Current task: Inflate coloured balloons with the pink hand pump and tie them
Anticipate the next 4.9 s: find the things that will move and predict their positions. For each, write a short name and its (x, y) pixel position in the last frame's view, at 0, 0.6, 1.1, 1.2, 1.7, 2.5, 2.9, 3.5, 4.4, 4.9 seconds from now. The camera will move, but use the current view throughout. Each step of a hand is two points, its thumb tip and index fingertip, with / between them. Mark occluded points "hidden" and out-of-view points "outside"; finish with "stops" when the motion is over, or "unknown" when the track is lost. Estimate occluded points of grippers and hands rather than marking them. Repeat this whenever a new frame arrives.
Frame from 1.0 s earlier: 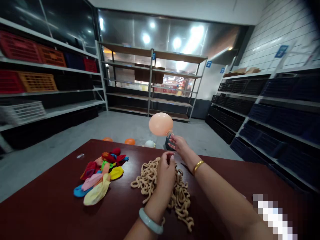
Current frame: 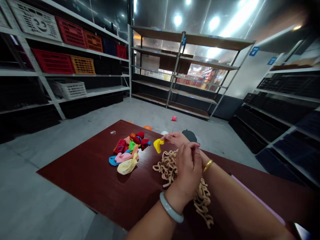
bright yellow balloon: (158, 145) (198, 145) (211, 157) (208, 157) (174, 141) (174, 141) (180, 142) (180, 144) (171, 143) (175, 145)
pink hand pump: (253, 195) (253, 195) (253, 195) (253, 195) (232, 170) (222, 175) (224, 175) (228, 177) (227, 180) (229, 180)
left hand: (196, 150)/(199, 147) (202, 153)/(200, 150) (225, 168)/(224, 174) (219, 163)/(221, 166) (184, 141)/(186, 139) (191, 143)/(191, 142) (198, 146)/(197, 143) (203, 148)/(201, 146) (200, 145)/(189, 134) (204, 148)/(195, 139)
right hand: (167, 134)/(167, 136) (207, 136)/(203, 141) (216, 146)/(214, 149) (219, 148)/(217, 149) (231, 180)/(230, 167) (218, 182)/(216, 167) (219, 181)/(219, 166) (220, 184)/(217, 169) stops

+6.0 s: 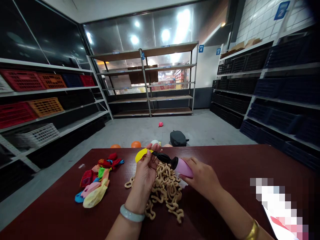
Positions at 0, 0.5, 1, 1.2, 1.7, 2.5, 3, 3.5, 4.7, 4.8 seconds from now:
bright yellow balloon: (142, 155) (137, 156) (143, 155) (147, 155) (146, 153) (150, 152) (150, 153) (153, 154) (135, 150) (137, 150)
pink hand pump: (182, 167) (182, 170) (183, 168) (184, 167) (184, 168) (185, 169) (187, 171) (191, 180) (180, 177) (180, 175)
left hand: (150, 150)/(149, 144) (143, 149)/(144, 145) (151, 151)/(153, 149) (157, 152)/(157, 150) (154, 151)/(155, 149) (156, 153)/(160, 151) (162, 155)/(161, 155) (162, 156)/(169, 159) (142, 150)/(143, 148) (143, 151)/(143, 147)
right hand: (182, 173)/(181, 159) (181, 177)/(180, 161) (183, 175)/(181, 159) (184, 174)/(183, 159) (182, 176)/(181, 161) (183, 178)/(181, 162) (185, 180)/(182, 171) (186, 182)/(183, 181) (181, 188)/(177, 173) (182, 186)/(177, 171)

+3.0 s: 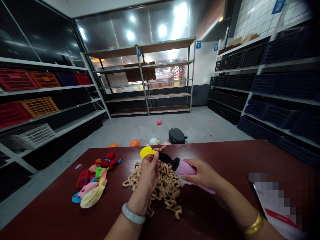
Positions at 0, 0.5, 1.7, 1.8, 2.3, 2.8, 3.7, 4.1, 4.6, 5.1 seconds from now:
bright yellow balloon: (147, 152) (150, 153) (132, 149) (133, 149) (128, 155) (132, 154) (134, 157) (137, 155) (139, 152) (121, 147)
pink hand pump: (185, 169) (188, 177) (177, 175) (178, 173) (177, 168) (179, 166) (180, 165) (176, 168) (175, 166) (165, 169)
left hand: (159, 153)/(158, 153) (159, 154)/(166, 157) (139, 149)/(140, 147) (140, 149)/(139, 146) (130, 150)/(136, 149) (140, 148)/(142, 150) (148, 150)/(148, 153) (154, 153)/(156, 154) (148, 150)/(153, 149) (130, 146)/(135, 148)
right hand: (182, 178)/(179, 168) (184, 179)/(181, 178) (179, 185)/(174, 171) (179, 183)/(175, 169) (185, 175)/(176, 159) (186, 173)/(177, 157) (186, 172)/(177, 155) (183, 177)/(173, 157) (178, 179)/(173, 155) (173, 186)/(168, 160)

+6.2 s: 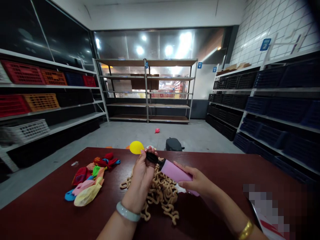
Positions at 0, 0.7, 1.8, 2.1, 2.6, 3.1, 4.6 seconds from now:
bright yellow balloon: (137, 147) (133, 143) (131, 145) (113, 146) (120, 144) (118, 145) (118, 144)
pink hand pump: hidden (173, 176) (174, 179) (175, 183) (179, 180) (178, 181) (189, 181)
left hand: (143, 150)/(146, 150) (146, 149)/(147, 153) (146, 151)/(147, 155) (127, 149)/(129, 153) (138, 150)/(139, 154) (135, 148)/(135, 151) (134, 149)/(135, 153)

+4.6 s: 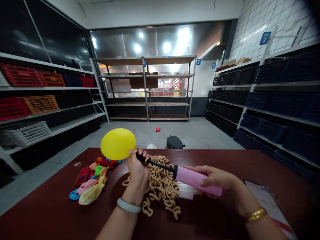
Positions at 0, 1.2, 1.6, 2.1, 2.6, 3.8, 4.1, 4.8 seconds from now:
bright yellow balloon: (118, 144) (125, 142) (137, 142) (86, 142) (130, 140) (135, 135) (122, 138) (132, 137)
pink hand pump: (190, 178) (191, 179) (181, 180) (178, 170) (177, 172) (179, 171) (175, 170) (175, 170)
left hand: (135, 148)/(136, 152) (141, 149)/(145, 154) (152, 153)/(156, 158) (122, 144)/(123, 148) (151, 152)/(154, 156) (156, 152)/(159, 157) (140, 148)/(146, 151) (145, 149)/(151, 153)
right hand: (200, 185)/(186, 167) (200, 185)/(188, 169) (183, 193)/(176, 176) (182, 180)/(180, 168) (178, 179)/(180, 172) (177, 179)/(181, 170) (177, 181)/(181, 170) (179, 182)/(183, 170)

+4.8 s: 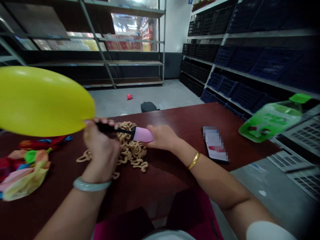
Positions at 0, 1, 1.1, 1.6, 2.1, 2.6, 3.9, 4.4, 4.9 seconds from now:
bright yellow balloon: (42, 101) outside (31, 105) (24, 101) outside (67, 99) (40, 98) (23, 98) (90, 93)
pink hand pump: (141, 135) (145, 137) (145, 137) (141, 137) (144, 138) (146, 137) (142, 138) (155, 127) (164, 125)
left hand: (88, 119)/(99, 122) (65, 119)/(77, 124) (85, 119)/(94, 124) (81, 118)/(90, 122) (29, 121)/(45, 126) (108, 120)/(112, 125) (95, 120)/(103, 124) (75, 116)/(85, 121) (107, 117)/(113, 126)
right hand: (145, 144)/(150, 133) (146, 145)/(150, 137) (145, 145)/(149, 136) (143, 146)/(145, 136) (147, 148)/(149, 140) (145, 147)/(150, 137) (144, 149)/(146, 139) (154, 135)/(160, 128) (161, 129)/(165, 122)

